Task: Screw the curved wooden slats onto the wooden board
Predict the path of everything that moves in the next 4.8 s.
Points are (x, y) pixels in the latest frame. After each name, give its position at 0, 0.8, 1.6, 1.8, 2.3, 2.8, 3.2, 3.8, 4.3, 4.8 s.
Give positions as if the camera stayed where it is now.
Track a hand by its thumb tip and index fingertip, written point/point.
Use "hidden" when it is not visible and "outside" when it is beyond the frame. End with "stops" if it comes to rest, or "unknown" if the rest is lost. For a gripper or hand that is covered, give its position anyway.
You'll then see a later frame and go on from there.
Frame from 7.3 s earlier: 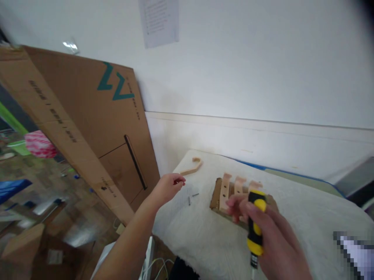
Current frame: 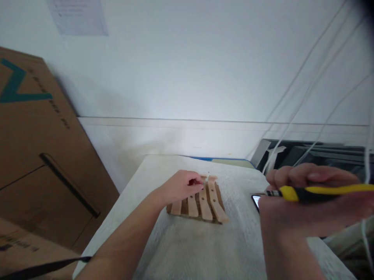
yellow and black screwdriver: (310, 194) (225, 180) (220, 184) (219, 186) (217, 185) (219, 184) (219, 184) (224, 185) (237, 173) (227, 172)
small metal screw: (202, 184) (212, 181) hidden hidden hidden hidden hidden (214, 187) stops
left hand: (202, 187)/(200, 191) (216, 183)/(213, 187) (208, 191)/(213, 198) (207, 192)/(211, 201) (206, 193)/(213, 201) (202, 194)/(214, 200) (203, 195)/(213, 201) unknown
right hand: (363, 184)/(310, 186) (219, 182)/(217, 184) (219, 187)/(214, 189) (218, 188)/(214, 190) (215, 187)/(213, 190) (215, 185)/(214, 191) (216, 187)/(213, 190) (217, 185)/(220, 190) (235, 169)/(231, 174) (223, 174)/(220, 172)

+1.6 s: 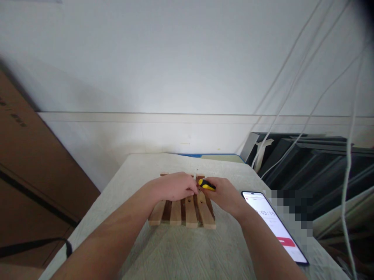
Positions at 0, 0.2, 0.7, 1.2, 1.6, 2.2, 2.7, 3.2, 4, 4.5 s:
yellow and black screwdriver: (207, 184) (206, 186) (204, 185) (206, 184) (206, 184) (211, 185) (223, 172) (214, 171) stops
right hand: (205, 188)/(201, 190) (205, 189)/(201, 192) (202, 188)/(199, 191) (201, 186)/(201, 192) (203, 187)/(200, 191) (204, 186)/(207, 191) (222, 168)/(218, 173) (209, 174)/(206, 171) stops

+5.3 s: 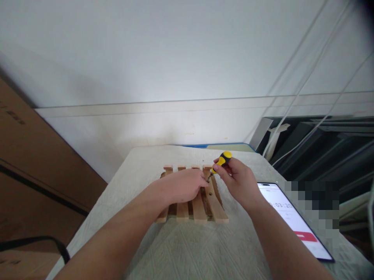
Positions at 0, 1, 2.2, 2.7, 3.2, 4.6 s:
right hand: (214, 166)/(216, 168) (213, 165)/(214, 165) (215, 156)/(216, 163) (214, 156)/(217, 165) (213, 161)/(211, 163) (213, 161)/(213, 159)

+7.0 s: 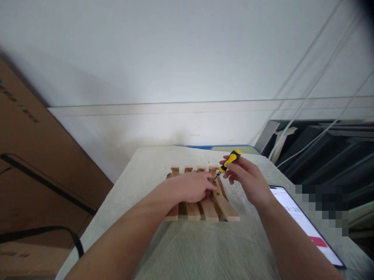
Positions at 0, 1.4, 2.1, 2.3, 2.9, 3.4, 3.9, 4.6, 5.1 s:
right hand: (224, 161)/(223, 159) (221, 164)/(222, 162) (224, 161)/(221, 160) (221, 163)/(225, 163) (222, 162)/(223, 162) (220, 164)/(228, 165) (223, 163)/(220, 161) (223, 162)/(223, 161) (224, 163)/(220, 159)

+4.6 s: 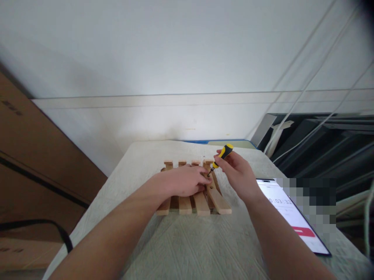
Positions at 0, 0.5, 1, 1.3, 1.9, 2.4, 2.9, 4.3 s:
left hand: (205, 188)/(209, 190) (204, 187)/(212, 191) (205, 188)/(211, 191) (204, 188)/(210, 189) (195, 179)/(208, 184) (196, 181)/(207, 191) stops

